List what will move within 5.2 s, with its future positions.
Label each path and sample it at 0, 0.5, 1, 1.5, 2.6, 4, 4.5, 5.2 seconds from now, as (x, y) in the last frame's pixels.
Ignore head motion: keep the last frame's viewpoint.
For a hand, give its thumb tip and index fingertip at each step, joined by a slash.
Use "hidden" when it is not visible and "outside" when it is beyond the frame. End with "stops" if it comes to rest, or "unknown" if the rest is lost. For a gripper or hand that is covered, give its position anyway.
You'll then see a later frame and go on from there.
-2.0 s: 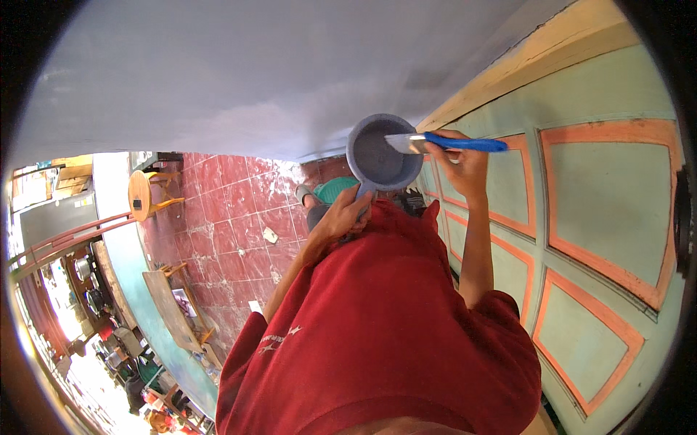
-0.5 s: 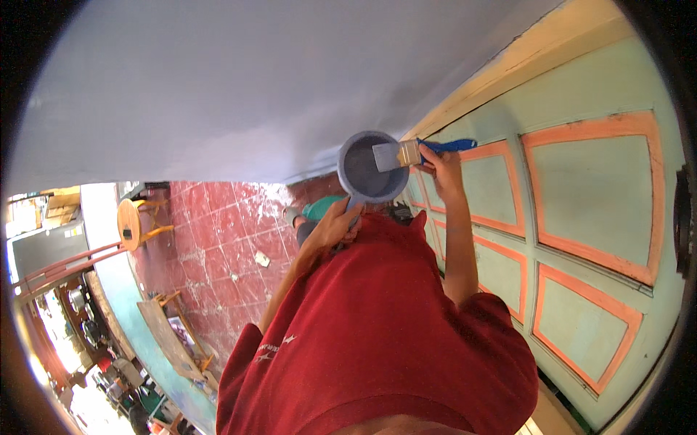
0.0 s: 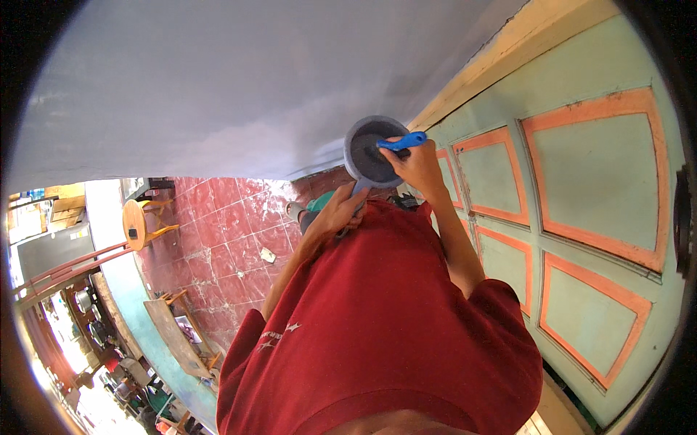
gray-blue plastic paint dipper: (379, 152) (383, 157) (390, 161) (381, 161) (355, 158) (358, 168) (355, 166) (350, 171)
blue-handled paintbrush: (392, 145) (389, 152) (401, 151) (455, 147) (503, 64) (475, 72) (558, 25) (501, 53)
left hand: (365, 189)/(365, 202) (372, 195)/(367, 206) (378, 195)/(374, 207) (369, 203)/(368, 202) (342, 191)/(346, 199) (344, 201)/(345, 210) (340, 201)/(344, 209) (338, 205)/(340, 213)
right hand: (382, 149)/(390, 145) (376, 159)/(385, 154) (391, 157)/(398, 151) (459, 142)/(456, 133) (503, 64)/(499, 42) (477, 71)/(476, 54) (548, 10)/outside (502, 53)/(502, 40)

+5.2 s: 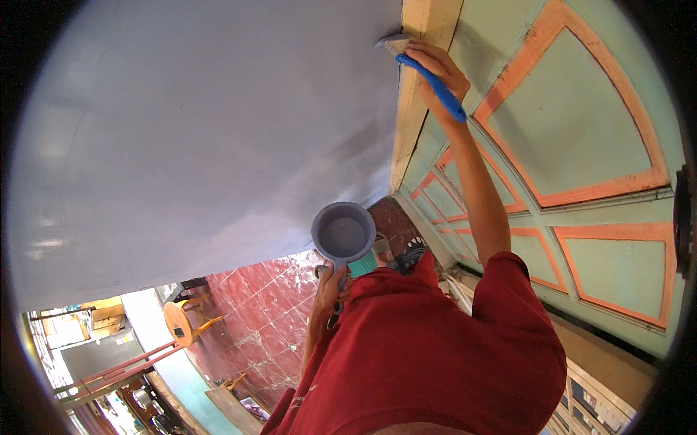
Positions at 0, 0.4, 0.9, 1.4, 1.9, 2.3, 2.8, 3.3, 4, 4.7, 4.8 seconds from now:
gray-blue plastic paint dipper: (343, 232) (347, 232) (346, 226) (341, 220) (341, 215) (348, 209) (354, 215) (352, 214) (346, 205) stops
blue-handled paintbrush: (416, 66) (397, 129) (398, 131) outside (409, 55) (377, 173) (360, 198) (389, 172) hidden hidden outside
left hand: (342, 265)/(347, 271) (344, 265)/(349, 272) (343, 259)/(349, 266) (340, 253)/(344, 262) (339, 250)/(345, 258) (346, 249)/(354, 257) (355, 253)/(359, 266) (353, 252)/(360, 262) (342, 241)/(348, 251) stops
right hand: (419, 65)/(409, 54) (404, 130)/(391, 116) (401, 131)/(394, 117) outside (414, 46)/(402, 34) (370, 182)/(369, 170) (355, 209)/(358, 200) (381, 176)/(383, 174) unknown

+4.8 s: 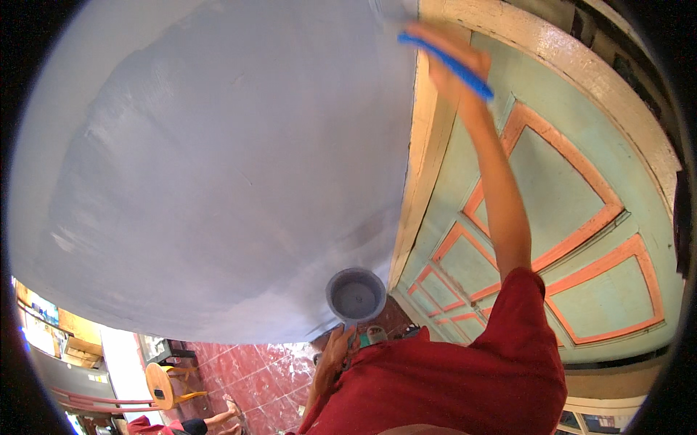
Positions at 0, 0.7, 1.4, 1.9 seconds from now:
blue-handled paintbrush: (427, 47) outside outside hidden
right hand: (427, 43)/(415, 32) (421, 0)/outside outside outside

